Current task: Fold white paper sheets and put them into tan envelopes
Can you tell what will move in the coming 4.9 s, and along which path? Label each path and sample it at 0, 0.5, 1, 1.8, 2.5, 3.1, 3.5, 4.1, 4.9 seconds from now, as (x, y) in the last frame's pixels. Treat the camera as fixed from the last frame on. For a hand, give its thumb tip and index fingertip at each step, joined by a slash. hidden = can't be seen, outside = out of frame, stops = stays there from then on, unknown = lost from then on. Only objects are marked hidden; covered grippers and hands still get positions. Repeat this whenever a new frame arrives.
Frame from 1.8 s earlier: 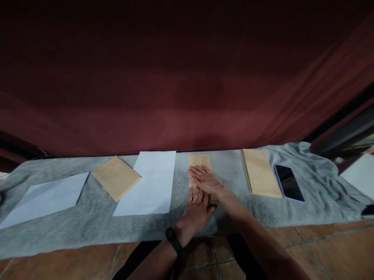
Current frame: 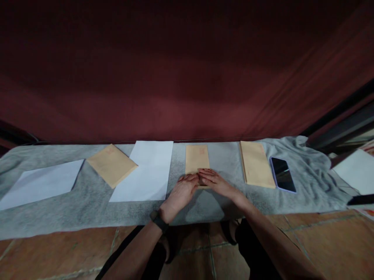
left hand: (195, 187)/(201, 181) (193, 184)/(189, 169) (193, 184)/(192, 169) (203, 179)/(202, 168) (206, 180)/(201, 166) (200, 177)/(199, 165) (198, 175)/(197, 163) (197, 173)/(198, 161) (198, 172)/(195, 161)
right hand: (202, 180)/(196, 175) (195, 196)/(196, 180) (204, 186)/(204, 173) (205, 173)/(202, 164) (201, 158)/(201, 149) (199, 168)/(196, 160) (199, 173)/(197, 164) (199, 182)/(199, 169) (204, 184)/(202, 171)

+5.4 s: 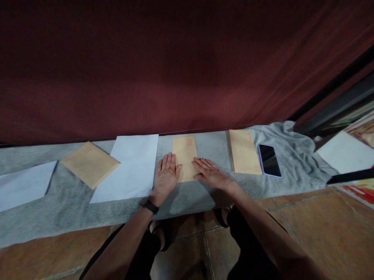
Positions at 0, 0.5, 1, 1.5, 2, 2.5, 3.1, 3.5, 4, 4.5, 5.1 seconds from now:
tan envelope: (185, 159) (185, 158) (188, 142) (188, 153) (185, 159) stops
left hand: (179, 167)/(174, 156) (180, 167)/(175, 157) (180, 157)/(184, 154) (185, 170)/(180, 157) (180, 177)/(176, 162) (188, 168)/(186, 156) (186, 162)/(186, 151) (187, 170)/(187, 157) (193, 182)/(190, 167) (199, 191)/(193, 173) (193, 187)/(191, 171)
right hand: (195, 176)/(192, 164) (196, 176)/(192, 162) (192, 165)/(190, 156) (204, 157)/(202, 150) (188, 170)/(185, 160) (189, 153)/(188, 145) (188, 162)/(186, 153) (188, 170)/(187, 158) (191, 177)/(187, 165) (188, 172)/(187, 159) (188, 168)/(190, 156)

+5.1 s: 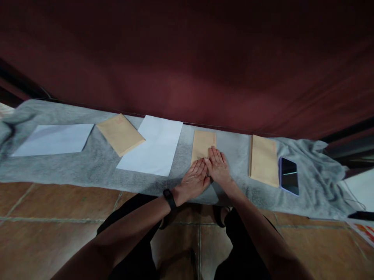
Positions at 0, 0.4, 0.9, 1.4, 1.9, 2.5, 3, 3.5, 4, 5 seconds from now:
left hand: (208, 179)/(209, 164) (202, 166)/(202, 154) (206, 156)/(208, 146) (206, 152)/(207, 142) (205, 154)/(208, 145) (204, 168)/(205, 156) (204, 171)/(205, 158) (208, 178)/(211, 166) (207, 177)/(212, 164) (203, 181)/(205, 167)
right hand: (207, 161)/(209, 150) (209, 161)/(212, 150) (210, 158)/(209, 148) (210, 152)/(210, 143) (209, 154)/(210, 146) (209, 155)/(209, 145) (211, 162)/(213, 152) (204, 164)/(203, 154) (202, 165)/(202, 155) (207, 171)/(208, 158)

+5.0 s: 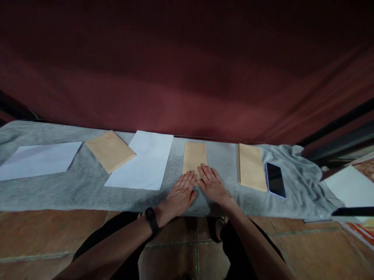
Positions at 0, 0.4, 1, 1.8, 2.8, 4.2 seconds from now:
left hand: (195, 193)/(196, 177) (198, 186)/(199, 174) (209, 200)/(211, 184) (201, 193)/(209, 191) (202, 163)/(203, 155) (212, 186)/(211, 171)
right hand: (199, 182)/(199, 169) (203, 174)/(200, 166) (198, 163)/(199, 154) (195, 172)/(194, 161) (193, 187)/(187, 191) (212, 159)/(210, 158)

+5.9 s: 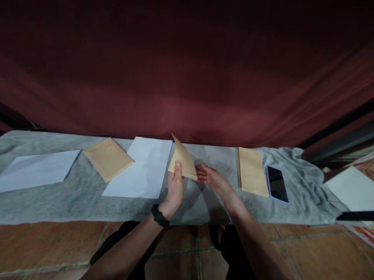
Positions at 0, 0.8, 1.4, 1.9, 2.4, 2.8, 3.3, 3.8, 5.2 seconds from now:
tan envelope: (182, 159) (194, 167) (192, 168) stops
left hand: (179, 164)/(184, 161) (190, 183)/(182, 169) (186, 183)/(181, 169) (187, 183)/(186, 172) (198, 194)/(199, 179) (194, 186)/(196, 173) (192, 172)/(191, 162) (201, 170)/(203, 161) (204, 187)/(201, 172)

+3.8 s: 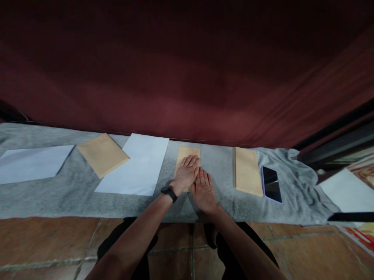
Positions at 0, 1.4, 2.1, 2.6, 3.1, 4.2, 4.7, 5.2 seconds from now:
tan envelope: (188, 168) (188, 168) (188, 168) (191, 165) (249, 156) (247, 172) stops
left hand: (197, 168)/(199, 160) (198, 186)/(196, 170) (187, 179)/(182, 164) (187, 170)/(185, 159) (195, 173)/(196, 171) (180, 175)/(185, 172) (158, 178)/(155, 173) (156, 177)/(157, 176)
right hand: (193, 184)/(197, 172) (197, 190)/(196, 172) (198, 191)/(196, 172) (188, 190)/(190, 170) (259, 166)/(252, 170) (244, 187)/(242, 193) (202, 176)/(201, 177) (191, 175)/(191, 177)

